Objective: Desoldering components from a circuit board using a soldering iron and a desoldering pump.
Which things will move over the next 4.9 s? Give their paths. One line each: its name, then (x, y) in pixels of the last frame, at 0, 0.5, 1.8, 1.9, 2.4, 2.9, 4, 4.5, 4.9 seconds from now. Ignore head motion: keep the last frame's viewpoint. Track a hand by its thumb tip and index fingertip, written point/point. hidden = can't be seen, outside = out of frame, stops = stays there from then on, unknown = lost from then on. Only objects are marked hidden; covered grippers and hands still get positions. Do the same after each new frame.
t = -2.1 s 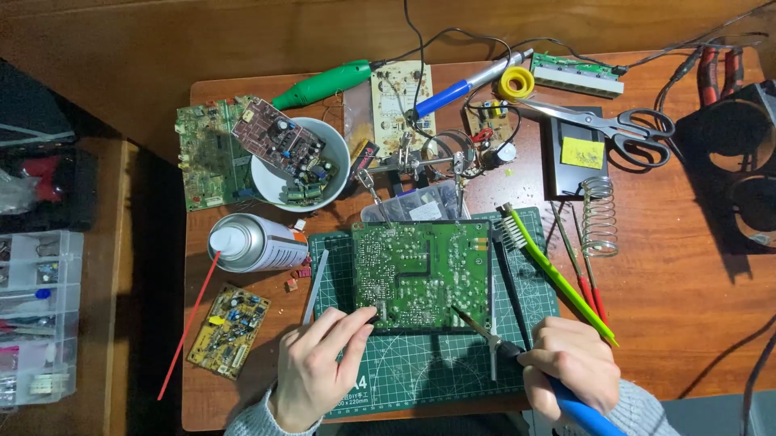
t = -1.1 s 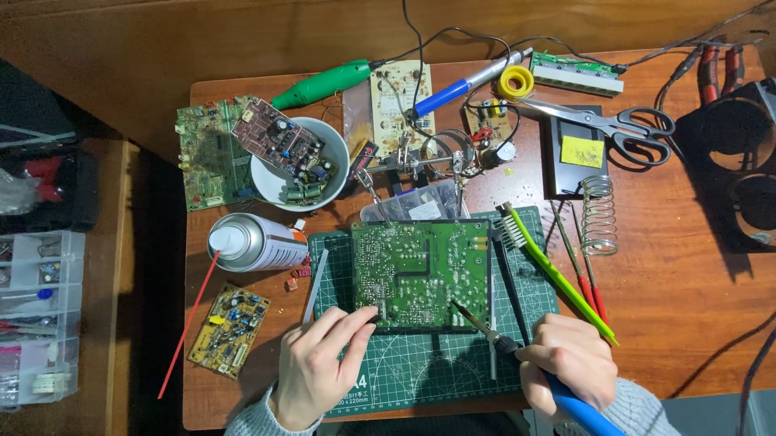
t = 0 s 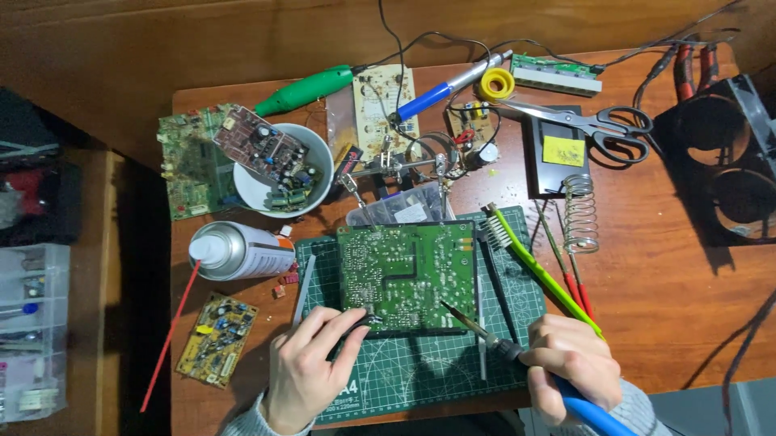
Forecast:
blue-handled soldering iron with black collar: (524, 358) (522, 356) (496, 365) (496, 361) (496, 349) (486, 339) (489, 337) (482, 336) (481, 337)
black curved tweezers: (358, 323) (347, 338) (308, 401) (317, 383) (355, 303) (374, 331) (356, 325) stops
left hand: (364, 327)/(363, 313) (359, 331)/(358, 325) (302, 413)/(314, 366) (318, 381)/(337, 345) (358, 308)/(359, 299) (377, 330)/(375, 318) (360, 323)/(361, 310) stops
right hand: (531, 364)/(523, 362) (533, 363)/(521, 359) (505, 381)/(493, 362) (503, 387)/(493, 357) (499, 349)/(496, 352) (490, 337)/(485, 336) (495, 339)/(486, 339) (485, 343)/(481, 340) (485, 344)/(482, 341)

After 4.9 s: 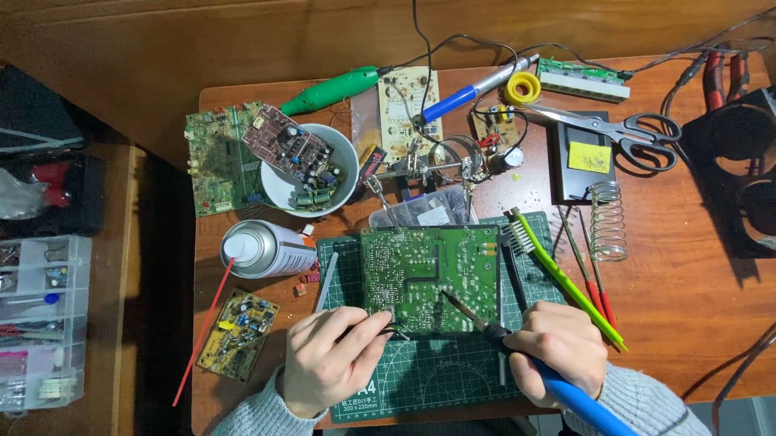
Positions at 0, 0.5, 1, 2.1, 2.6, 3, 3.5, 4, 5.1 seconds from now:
right hand: (516, 352)/(510, 348) (515, 350)/(510, 349) (514, 355)/(508, 349) (515, 377)/(507, 354) (511, 354)/(507, 349) (511, 353)/(506, 351) (509, 354)/(507, 352) (509, 351)/(506, 348) (520, 346)/(511, 342)

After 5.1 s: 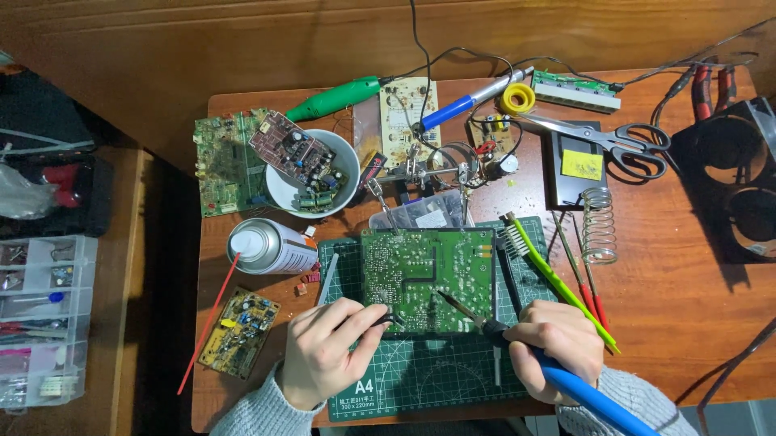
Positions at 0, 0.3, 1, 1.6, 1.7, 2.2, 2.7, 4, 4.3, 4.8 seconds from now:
right hand: (513, 341)/(505, 339) (514, 340)/(508, 343) (516, 341)/(510, 342) (521, 340)/(515, 343) (523, 343)/(515, 343) (523, 342)/(513, 343) (521, 343)/(515, 344) (524, 345)/(516, 345) stops

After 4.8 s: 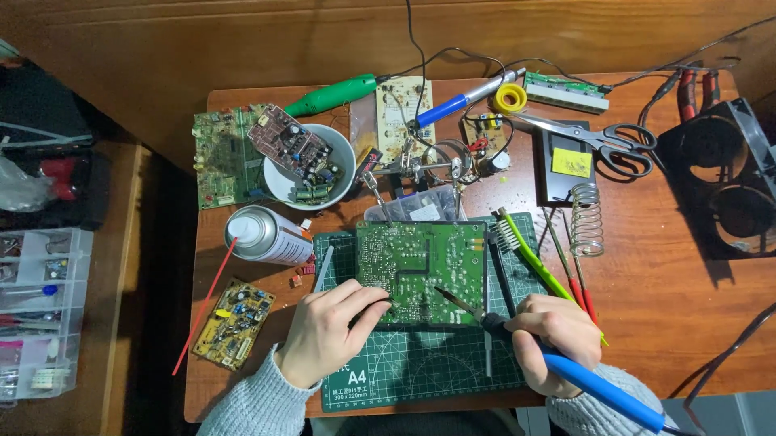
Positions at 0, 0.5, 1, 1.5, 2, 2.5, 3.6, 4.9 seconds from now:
blue-handled soldering iron with black collar: (510, 333) (518, 339) (507, 333) (516, 335) (529, 369) (529, 374) (523, 365) (487, 319)
black curved tweezers: (377, 302) (372, 295) (366, 298) (365, 300) (389, 348) (389, 364) (389, 362) (379, 288)
left hand: (386, 304)/(387, 296) (379, 300)/(379, 289) (364, 301)/(371, 295) (372, 300)/(370, 296) (406, 348)/(413, 337) (416, 358)/(400, 365) (413, 358)/(410, 360) (374, 293)/(379, 278)
right hand: (518, 330)/(509, 332) (530, 345)/(517, 337) (509, 336)/(505, 329) (521, 336)/(514, 333) (548, 379)/(534, 370) (541, 389)/(525, 375) (533, 372)/(520, 364) (494, 318)/(485, 316)

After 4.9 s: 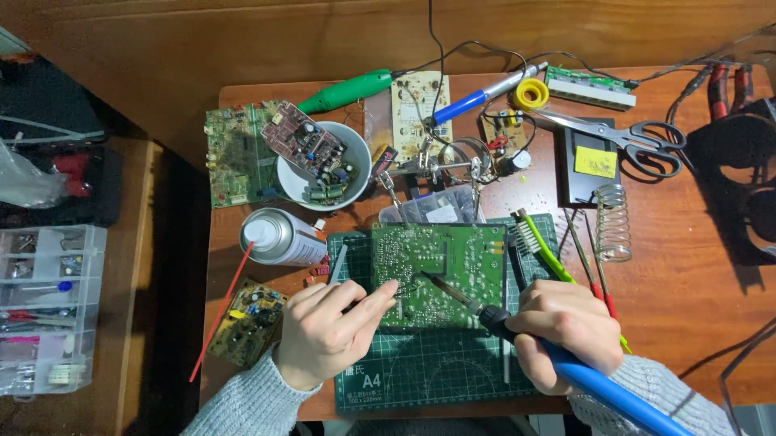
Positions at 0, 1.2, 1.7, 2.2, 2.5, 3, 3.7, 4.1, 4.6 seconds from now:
blue-handled soldering iron with black collar: (512, 331) (508, 343) (512, 320) (512, 320) (513, 319) (509, 341) (502, 346) (497, 350) (500, 356)
black curved tweezers: (395, 293) (371, 323) (378, 291) (380, 290) (379, 291) (375, 323) (370, 323) stops
left hand: (391, 298)/(396, 283) (398, 318)/(404, 304) (400, 282)/(408, 269) (394, 280)/(412, 266) (395, 280)/(412, 268) (388, 315)/(407, 304) (389, 316)/(403, 304) (392, 317)/(400, 303) (396, 319)/(401, 305)
right hand: (520, 330)/(509, 327) (515, 344)/(507, 348) (524, 319)/(515, 318) (522, 327)/(513, 324) (524, 325)/(515, 321) (513, 345)/(505, 348) (504, 348)/(500, 355) (500, 349)/(496, 358) (503, 354)/(499, 363)

